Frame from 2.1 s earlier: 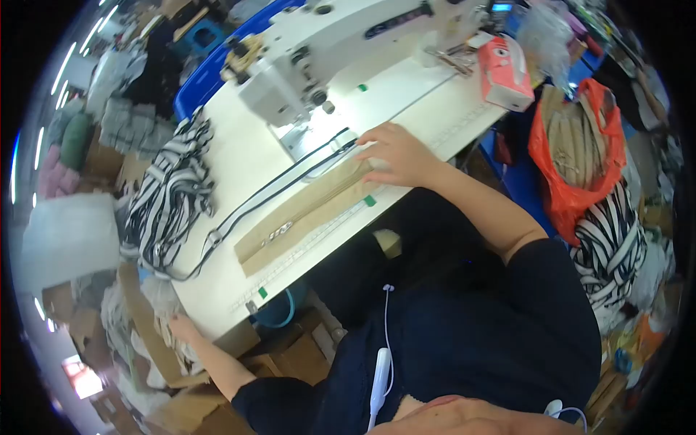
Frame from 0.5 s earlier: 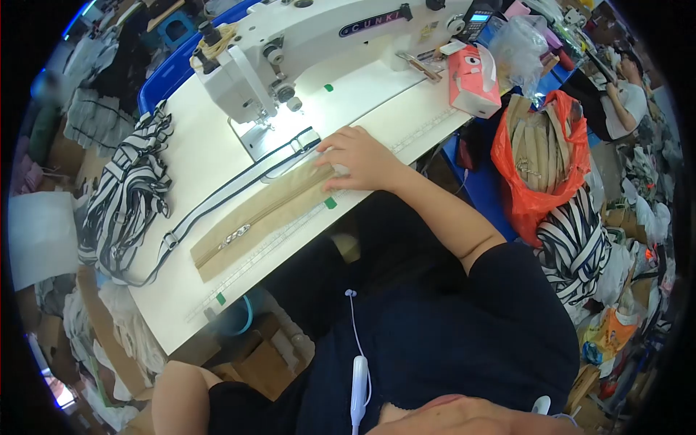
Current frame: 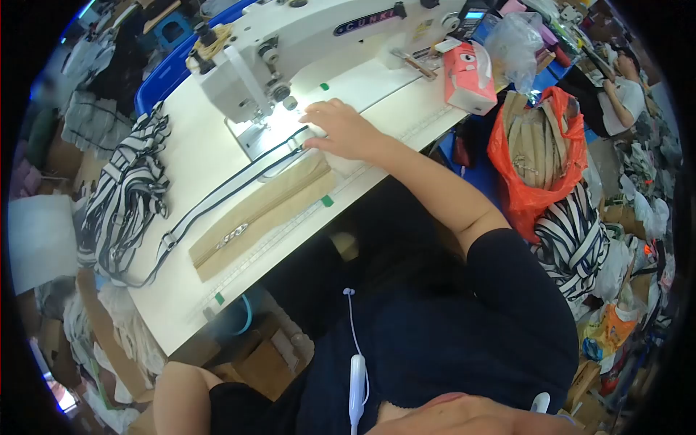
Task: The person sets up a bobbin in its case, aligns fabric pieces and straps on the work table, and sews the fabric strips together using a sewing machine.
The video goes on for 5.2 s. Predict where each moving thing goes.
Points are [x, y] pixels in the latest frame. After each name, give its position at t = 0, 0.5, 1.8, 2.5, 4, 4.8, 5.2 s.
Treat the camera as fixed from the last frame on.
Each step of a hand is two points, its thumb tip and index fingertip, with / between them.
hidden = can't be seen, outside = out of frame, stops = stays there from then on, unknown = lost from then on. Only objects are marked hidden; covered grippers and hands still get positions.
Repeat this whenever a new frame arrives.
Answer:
khaki zippered fabric panel: [263, 213] [263, 213] [251, 199] [229, 203] [227, 215] stops
navy-edged white strap: [221, 192] [211, 201] [180, 225] [153, 211] [202, 209] [201, 207] [197, 202]

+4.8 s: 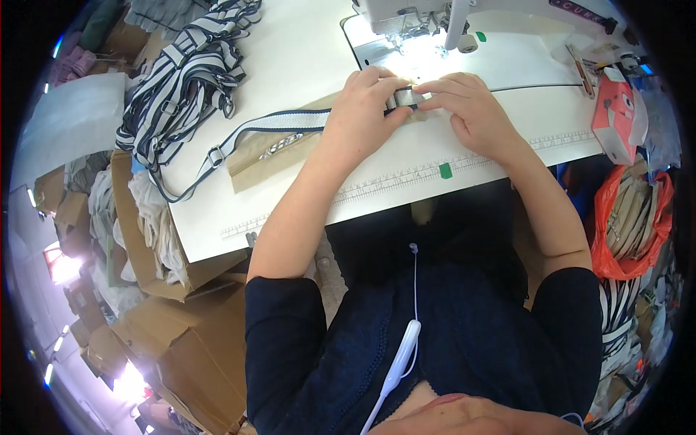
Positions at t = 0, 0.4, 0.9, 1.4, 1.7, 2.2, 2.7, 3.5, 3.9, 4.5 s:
khaki zippered fabric panel: [313, 141] [312, 135] [311, 132] [314, 132] [313, 124] [306, 95] [313, 92] [304, 94] [283, 107] [283, 107]
navy-edged white strap: [283, 121] [279, 113] [275, 114] [281, 113] [279, 107] [279, 80] [290, 80] [281, 78] [249, 97] [249, 97]
left hand: [404, 108]/[404, 89] [400, 111]/[405, 99] [403, 113]/[404, 103] [402, 112]/[403, 101] [402, 106]/[402, 95] [393, 72]/[392, 63] [398, 72]/[396, 65] [392, 57]/[388, 46] [341, 44]/[366, 17] [523, 355]/[621, 218]
right hand: [458, 109]/[427, 106] [458, 112]/[426, 106] [458, 115]/[428, 107] [456, 115]/[426, 105] [451, 109]/[426, 98] [444, 78]/[414, 63] [446, 75]/[418, 67] [438, 67]/[427, 60] [428, 69]/[436, 67] [429, 72]/[440, 72]

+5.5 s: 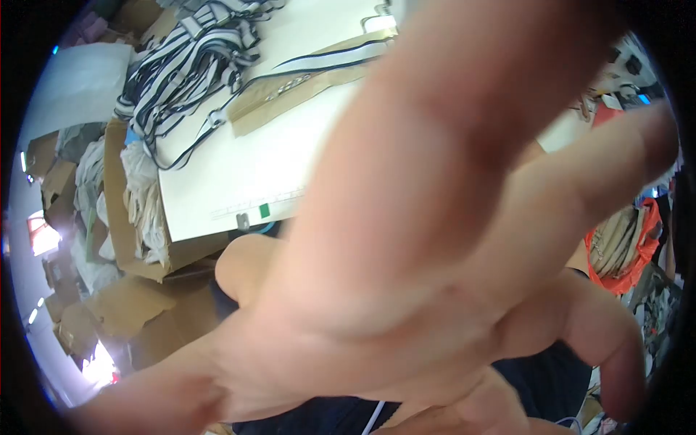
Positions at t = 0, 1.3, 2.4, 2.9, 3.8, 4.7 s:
khaki zippered fabric panel: [310, 84] [310, 84] [310, 84] [310, 84] [310, 84] [206, 67]
navy-edged white strap: [288, 67] [288, 67] [288, 67] [288, 67] [288, 67] [136, 87]
left hand: [580, 280]/[637, 187] [392, 132]/[376, 64] [379, 128]/[388, 115] [381, 124]/[398, 111] [314, 70]/[304, 44] [162, 39]/[174, 12]
right hand: [441, 74]/[446, 72] [441, 78]/[451, 78] [441, 77]/[451, 77] [441, 78]/[450, 79] [440, 77]/[450, 78] [317, 199]/[300, 130]

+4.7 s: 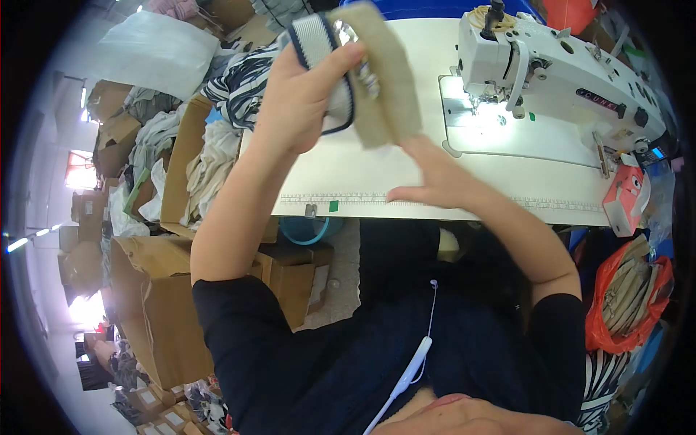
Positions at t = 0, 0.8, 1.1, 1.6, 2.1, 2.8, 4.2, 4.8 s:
khaki zippered fabric panel: [383, 76] [362, 124] [418, 143] [418, 143] [418, 143] [404, 138] [416, 123] [423, 127]
navy-edged white strap: [322, 65] [484, 155] [517, 167] [550, 186] [381, 131] [387, 133] [368, 134] [367, 138]
left hand: [355, 50]/[355, 36] [335, 127]/[343, 127] [439, 221]/[440, 226] [518, 204]/[522, 183] [260, 129]/[263, 119] [440, 160]/[448, 140] [469, 141]/[467, 123] [458, 127]/[455, 127]
right hand: [391, 194]/[389, 143] [579, 193]/[574, 144] [606, 207]/[602, 170] [619, 231]/[617, 168] [538, 173]/[529, 143] [521, 183]/[516, 151] [476, 140]/[476, 125] [486, 137]/[483, 129]

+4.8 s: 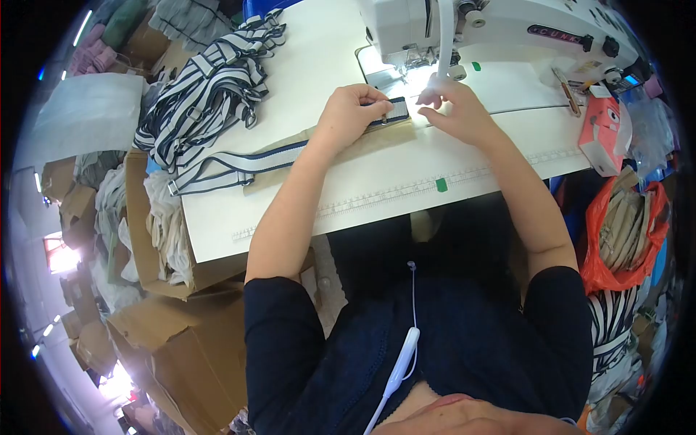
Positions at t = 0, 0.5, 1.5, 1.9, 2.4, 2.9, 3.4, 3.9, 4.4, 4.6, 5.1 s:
khaki zippered fabric panel: [324, 147] [316, 149] [315, 146] [320, 127] [332, 108] [334, 107] [339, 105] [336, 111] [337, 104] [336, 105] [336, 99]
navy-edged white strap: [288, 154] [289, 159] [291, 153] [298, 135] [302, 129] [304, 127] [306, 126] [306, 127] [302, 129] [303, 129] [300, 122]
left hand: [389, 107]/[385, 107] [384, 121]/[378, 116] [393, 134]/[393, 122] [399, 123]/[399, 113] [402, 118]/[403, 112] [404, 119]/[405, 111] [405, 119]/[406, 112] [405, 119]/[406, 112] [403, 121]/[406, 114] [404, 120]/[407, 112] [403, 105]/[404, 97]
right hand: [425, 109]/[419, 100] [441, 129]/[419, 135] [442, 132]/[421, 135] [442, 125]/[424, 125] [447, 130]/[426, 131] [446, 129]/[427, 130] [449, 127]/[428, 128] [449, 127]/[431, 129] [443, 127]/[423, 130] [442, 125]/[423, 130] [442, 114]/[425, 112]

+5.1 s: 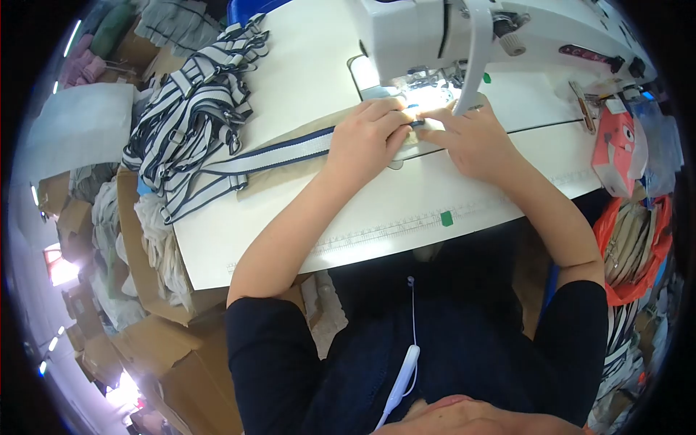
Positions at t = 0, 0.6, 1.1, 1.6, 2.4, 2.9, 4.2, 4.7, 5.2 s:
khaki zippered fabric panel: [323, 149] [321, 139] [320, 139] [314, 132] [305, 160] [286, 180] [286, 165] [325, 154] [325, 154]
navy-edged white strap: [287, 152] [284, 145] [280, 146] [274, 136] [275, 160] [278, 169] [268, 151] [282, 147] [282, 147]
left hand: [404, 128]/[405, 119] [400, 113]/[397, 109] [400, 113]/[397, 109] [396, 101]/[395, 93] [384, 145]/[379, 123] [382, 162]/[378, 146] [332, 156]/[324, 143] [169, 245]/[164, 242] [185, 250]/[181, 251]
right hand: [448, 137]/[429, 135] [447, 129]/[423, 124] [450, 134]/[423, 125] [446, 131]/[423, 120] [446, 136]/[429, 134] [438, 148]/[427, 147] [565, 215]/[562, 204] [506, 184]/[503, 174] [507, 185]/[505, 178]

